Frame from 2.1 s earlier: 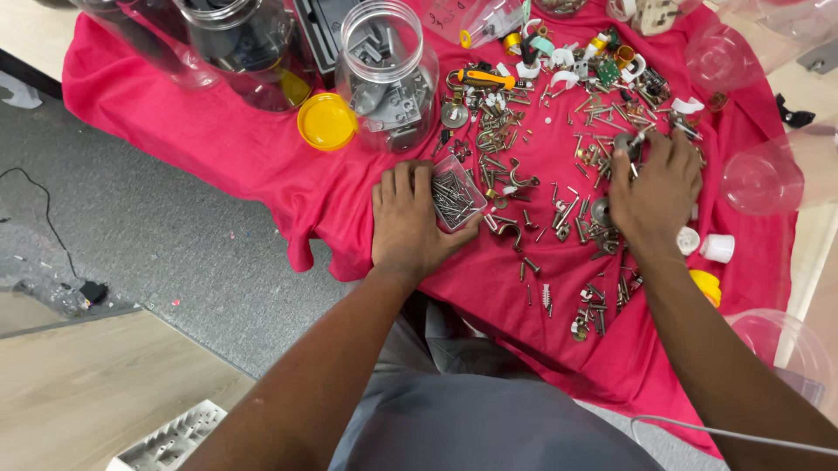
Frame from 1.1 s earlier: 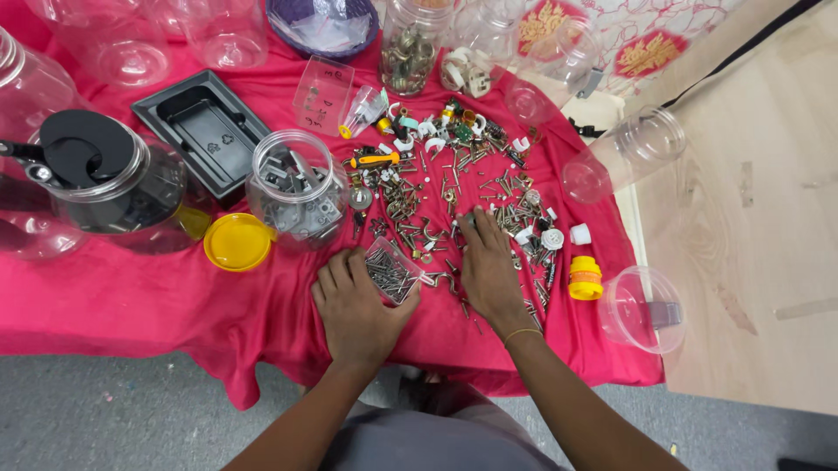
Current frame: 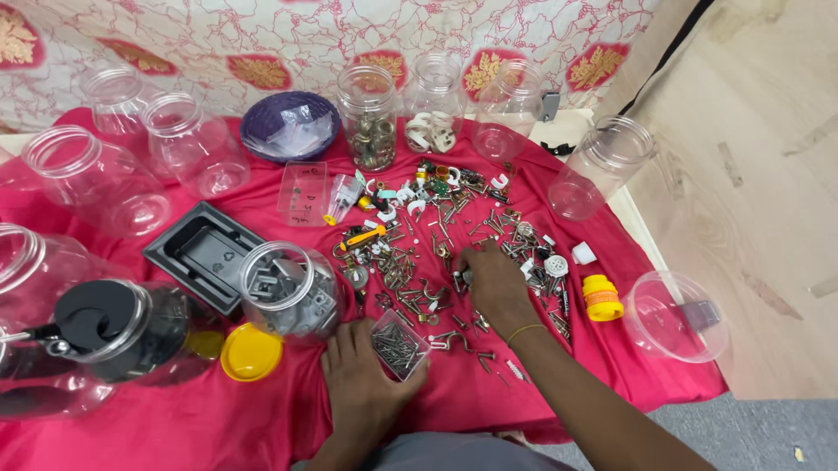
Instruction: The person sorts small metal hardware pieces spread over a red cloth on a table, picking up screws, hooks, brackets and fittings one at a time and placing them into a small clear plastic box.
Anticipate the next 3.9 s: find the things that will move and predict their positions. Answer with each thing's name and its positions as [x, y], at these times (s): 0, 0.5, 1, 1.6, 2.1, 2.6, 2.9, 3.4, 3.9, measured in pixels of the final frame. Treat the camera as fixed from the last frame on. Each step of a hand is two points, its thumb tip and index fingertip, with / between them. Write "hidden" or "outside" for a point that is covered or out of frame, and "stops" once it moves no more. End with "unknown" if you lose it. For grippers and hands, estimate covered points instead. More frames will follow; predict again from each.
white round perforated disc: [557, 266] [557, 266] [559, 261] [536, 254] [518, 249] stops
left hand: [423, 363]/[369, 320] [421, 365]/[379, 312] [431, 366]/[383, 312] [435, 366]/[383, 313] [430, 367]/[382, 312] [374, 323]/[374, 303] [375, 326]/[373, 304] [434, 361]/[381, 313] [437, 368]/[384, 317]
right hand: [477, 275]/[465, 267] [508, 262]/[494, 242] [542, 280]/[564, 256] [475, 314]/[468, 272] [528, 229]/[532, 227] [535, 227]/[531, 216] [537, 229]/[527, 223] [533, 227]/[526, 219] [459, 274]/[450, 266]

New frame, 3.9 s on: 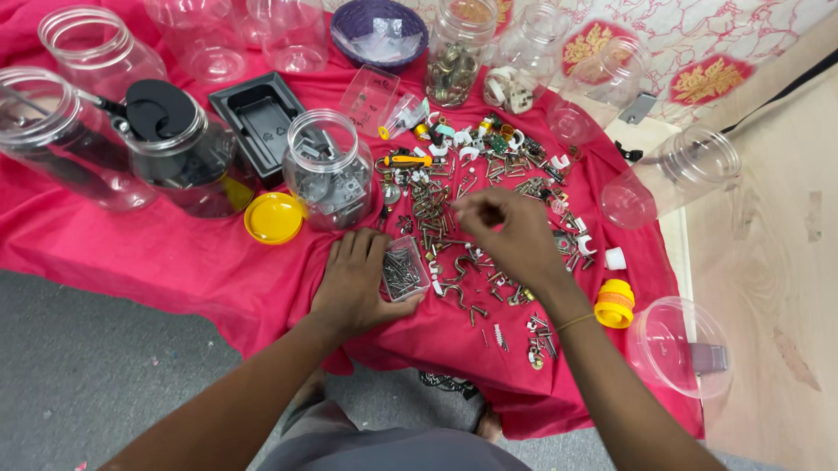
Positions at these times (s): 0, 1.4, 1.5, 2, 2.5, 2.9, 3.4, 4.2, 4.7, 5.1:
left hand: [419, 300]/[385, 239] [419, 302]/[385, 242] [419, 300]/[384, 241] [420, 301]/[385, 240] [421, 301]/[385, 240] [423, 299]/[387, 240] [424, 299]/[387, 239] [432, 294]/[387, 236] [437, 292]/[394, 232] [426, 284]/[394, 223]
right hand: [468, 218]/[462, 209] [534, 197]/[540, 195] [533, 200]/[538, 197] [520, 196]/[526, 190] [550, 199]/[555, 195] [533, 196]/[532, 187] [529, 198]/[533, 189] [481, 202]/[475, 182] [431, 224]/[422, 204] [427, 264]/[424, 251]

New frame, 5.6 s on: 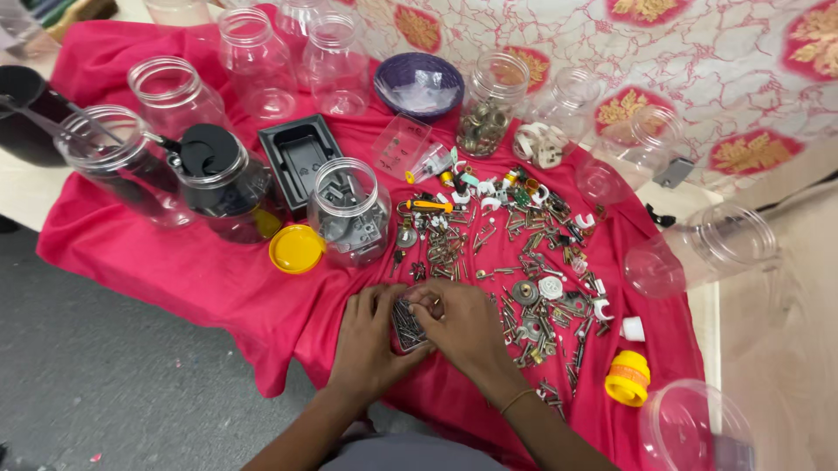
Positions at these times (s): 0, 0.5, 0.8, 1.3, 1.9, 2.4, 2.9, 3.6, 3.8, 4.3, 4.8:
right hand: [415, 307]/[418, 296] [476, 321]/[481, 314] [508, 273]/[512, 266] [468, 278]/[473, 263] [470, 300]/[473, 293] [475, 302]/[481, 299] [468, 301]/[471, 298] [469, 311]/[475, 308] [470, 307]/[476, 304] [459, 307]/[463, 301] [489, 298]/[494, 295]

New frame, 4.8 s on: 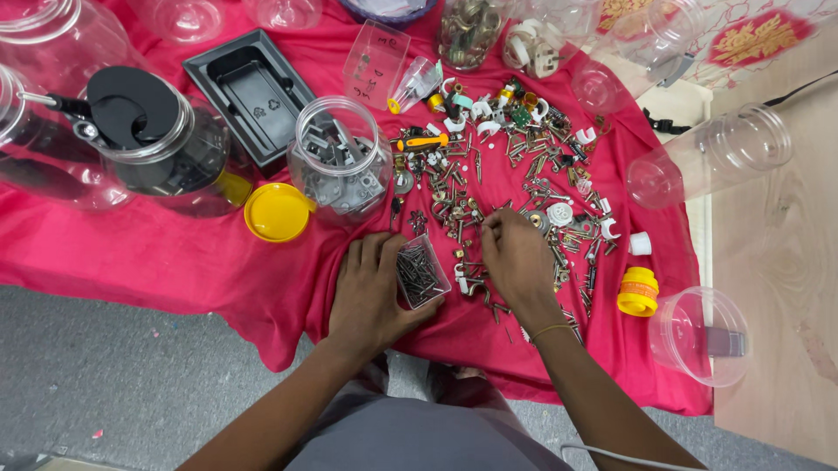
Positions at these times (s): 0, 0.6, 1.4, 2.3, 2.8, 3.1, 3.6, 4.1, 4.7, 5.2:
right hand: [488, 229]/[492, 226] [482, 230]/[484, 223] [473, 229]/[481, 224] [446, 260]/[450, 259] [574, 282]/[564, 289] [566, 231]/[551, 237] [555, 235]/[536, 235] [560, 292]/[549, 307] [582, 286]/[578, 278] [615, 314]/[613, 303]

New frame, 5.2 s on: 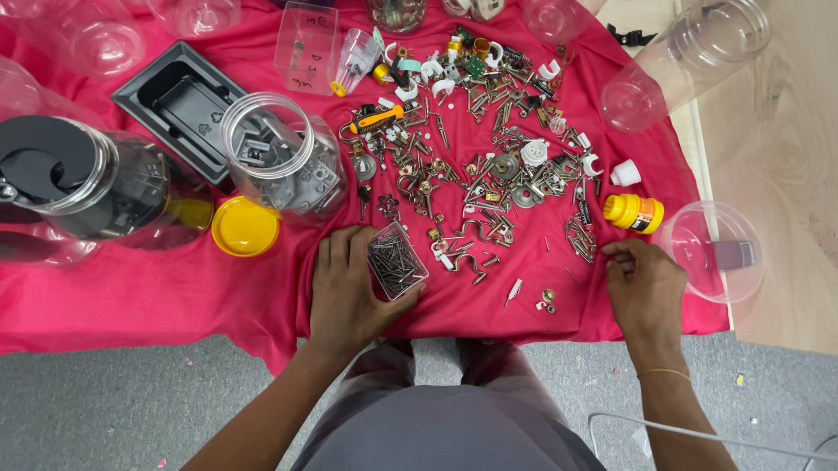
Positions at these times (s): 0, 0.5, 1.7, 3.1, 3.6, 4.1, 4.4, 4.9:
small clear plastic box of nails: [395, 260] [393, 261] [398, 261] [405, 242] stops
left hand: [417, 288]/[372, 230] [417, 288]/[371, 230] [421, 287]/[377, 228] [495, 339]/[510, 322] [499, 338]/[524, 310] [512, 345]/[540, 319] [564, 360]/[610, 310] [595, 364]/[642, 322]
right hand: [615, 262]/[611, 250] [592, 283]/[602, 271] [517, 336]/[537, 286] [543, 214]/[537, 201] [529, 254]/[514, 264] [605, 231]/[587, 228] [607, 259]/[583, 261] [606, 246]/[584, 247]

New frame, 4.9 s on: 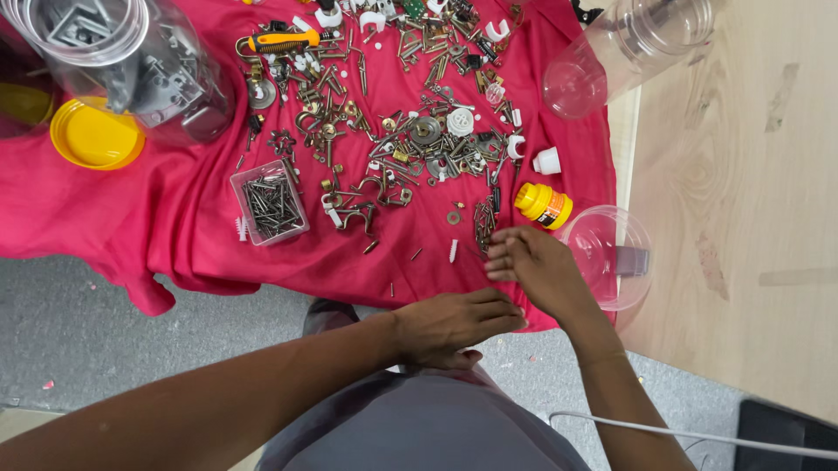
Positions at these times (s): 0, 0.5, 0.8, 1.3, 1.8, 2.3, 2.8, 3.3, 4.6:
small clear plastic box of nails: [270, 203] [270, 203] [270, 203] [270, 203] [270, 203] [270, 203] [270, 203] [270, 203] [219, 211]
white round perforated disc: [460, 122] [460, 122] [460, 122] [472, 78] [477, 85] stops
round metal disc with brass center: [426, 131] [426, 131] [426, 131] [407, 72] [431, 112] [431, 126] stops
left hand: [471, 359]/[521, 325] [488, 375]/[527, 329] [486, 375]/[526, 327] [485, 369]/[509, 343] [467, 285]/[474, 268] [399, 152]/[401, 134] [417, 186]/[419, 173] [423, 159]/[423, 148] [235, 254]/[184, 159]
right hand: [512, 242]/[494, 239] [503, 148]/[483, 154] [436, 202]/[430, 228] [438, 73]/[436, 57] [439, 167]/[441, 114] [414, 195]/[428, 149] [435, 191]/[454, 151] [435, 191]/[451, 155] [331, 217]/[336, 207]

